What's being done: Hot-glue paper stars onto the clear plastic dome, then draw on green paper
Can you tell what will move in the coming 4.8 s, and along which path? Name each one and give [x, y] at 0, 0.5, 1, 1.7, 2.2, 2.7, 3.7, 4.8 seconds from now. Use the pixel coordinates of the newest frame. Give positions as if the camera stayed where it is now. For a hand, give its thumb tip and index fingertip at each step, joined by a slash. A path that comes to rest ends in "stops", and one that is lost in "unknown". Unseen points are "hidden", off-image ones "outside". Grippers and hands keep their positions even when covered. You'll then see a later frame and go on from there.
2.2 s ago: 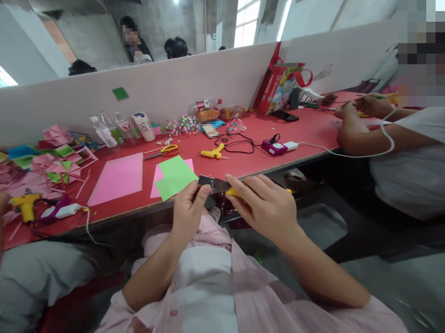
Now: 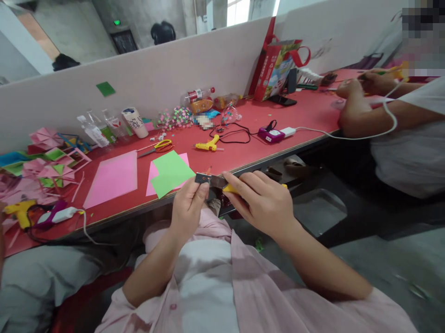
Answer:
yellow utility knife: [229, 188] [226, 186] [228, 187] [227, 189] [231, 186] [232, 186] [233, 182] [242, 190]
pink pencil with eraser: [208, 173] [205, 174] [206, 174] [207, 174] [209, 172] [211, 170] hidden [224, 175]
left hand: [206, 182]/[206, 197] [204, 179]/[202, 195] [205, 184]/[212, 187] [203, 184]/[209, 190] [207, 180]/[203, 198] [210, 178]/[210, 189] [210, 177]/[211, 187] [224, 183]/[227, 180]
right hand: [226, 190]/[222, 173] [224, 187]/[220, 169] [225, 190]/[220, 173] [224, 191]/[220, 175] [227, 189]/[225, 171] [230, 187]/[228, 171] [231, 183]/[229, 167] [241, 192]/[235, 179]

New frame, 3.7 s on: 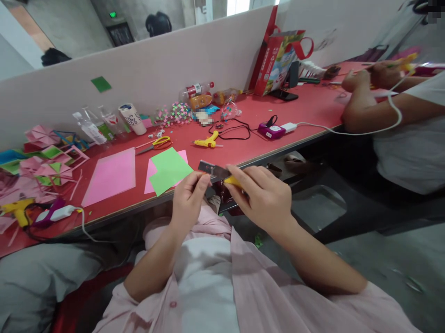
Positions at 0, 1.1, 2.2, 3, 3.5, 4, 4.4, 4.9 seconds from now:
yellow utility knife: [232, 179] [242, 187] [242, 189] [241, 189] [241, 190] [238, 189] [243, 180] [241, 188]
left hand: [208, 174]/[209, 185] [223, 180]/[226, 178] unknown
right hand: [230, 181]/[228, 164] [240, 190]/[234, 176] [241, 191]/[236, 177] [239, 191]/[235, 178] [240, 192]/[236, 178] [236, 191]/[232, 177] [242, 182]/[239, 168] [240, 190]/[234, 176]

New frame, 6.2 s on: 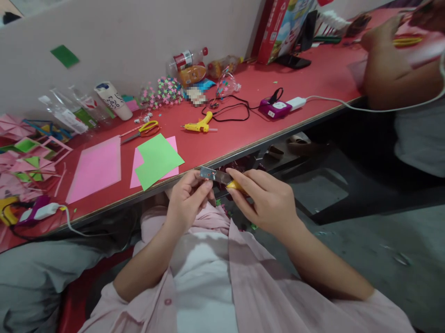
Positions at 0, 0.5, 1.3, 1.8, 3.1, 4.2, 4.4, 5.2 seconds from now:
yellow utility knife: [233, 184] [241, 173] [236, 185] [236, 186] [209, 135] [159, 112] [163, 112] [163, 112]
pink pencil with eraser: hidden [208, 179] hidden hidden [141, 152] [130, 143] [140, 147] [165, 138]
left hand: [213, 179]/[209, 183] [214, 180]/[209, 184] [212, 177]/[214, 181] [214, 178]/[212, 181] [144, 134]/[151, 142] [129, 131]/[136, 131] [137, 136]/[147, 132] [144, 145]/[146, 144]
right hand: [231, 186]/[228, 168] [237, 180]/[234, 163] [235, 186]/[232, 169] [235, 188]/[229, 170] [191, 138]/[205, 143] [153, 117]/[151, 114] [138, 142]/[134, 144] [158, 135]/[157, 138]

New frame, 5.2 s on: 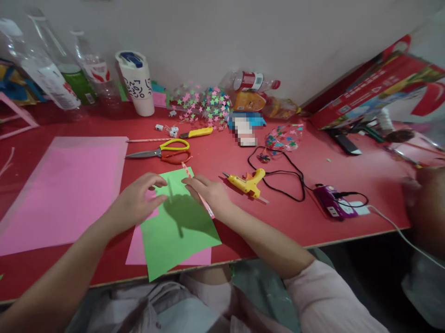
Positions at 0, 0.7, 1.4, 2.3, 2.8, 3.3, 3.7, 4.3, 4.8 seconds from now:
pink pencil with eraser: [199, 191] [198, 182] [197, 173] [197, 172] [193, 192] [202, 187] [220, 196] [204, 179] [197, 176]
green paper sheet: [178, 222] [184, 211] [176, 210] [177, 210] [171, 211] [172, 223] [186, 212] [199, 212] [199, 213]
small pink paper sheet: [137, 249] [189, 253] [187, 252] [181, 251] [170, 249] [173, 256] [153, 254] [149, 204] [171, 184]
left hand: [165, 195]/[165, 187] [168, 212]/[175, 184] [158, 210]/[172, 189] [160, 215]/[169, 190] [161, 202]/[158, 173] [183, 209]/[187, 178] [181, 223]/[180, 192] [191, 227]/[179, 200] [190, 225]/[181, 200]
right hand: [190, 184]/[184, 180] [188, 196]/[187, 176] [184, 185]/[191, 169] [187, 183]/[191, 168] [184, 204]/[186, 185] [197, 194]/[196, 183] [203, 189]/[198, 184] [181, 178]/[181, 180] [174, 182]/[176, 181]

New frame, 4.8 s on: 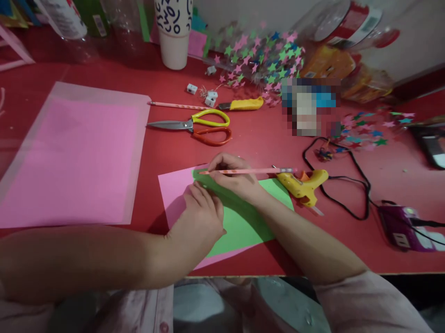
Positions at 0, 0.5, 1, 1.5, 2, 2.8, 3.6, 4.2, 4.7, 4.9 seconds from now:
pink pencil with eraser: [245, 171] [246, 172] [239, 170] [323, 218] [288, 167] [269, 175] stops
yellow hot glue gun: [303, 186] [303, 186] [303, 186] [301, 187] [277, 148] [289, 151] stops
left hand: [219, 225]/[210, 193] [219, 225]/[205, 192] [210, 233]/[204, 192] [208, 231]/[209, 190] [223, 229]/[225, 189] [230, 219]/[222, 184] stops
right hand: [210, 173]/[212, 172] [208, 174]/[211, 174] [206, 168]/[210, 169] [305, 200]/[303, 189] [282, 166]/[284, 151] [234, 171]/[234, 168] [231, 170]/[235, 174] [231, 170]/[235, 175] [231, 167]/[235, 171] [233, 166]/[235, 170]

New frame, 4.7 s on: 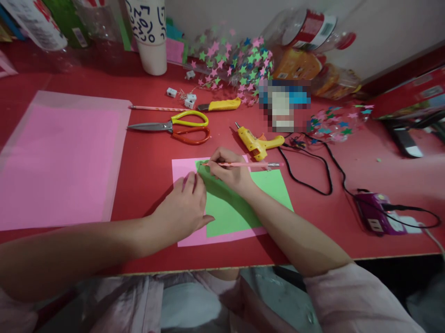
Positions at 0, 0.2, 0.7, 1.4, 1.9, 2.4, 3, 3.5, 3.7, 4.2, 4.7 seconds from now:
pink pencil with eraser: [241, 165] [241, 165] [244, 165] [246, 168] [247, 169] [242, 168] [239, 170] [243, 171] stops

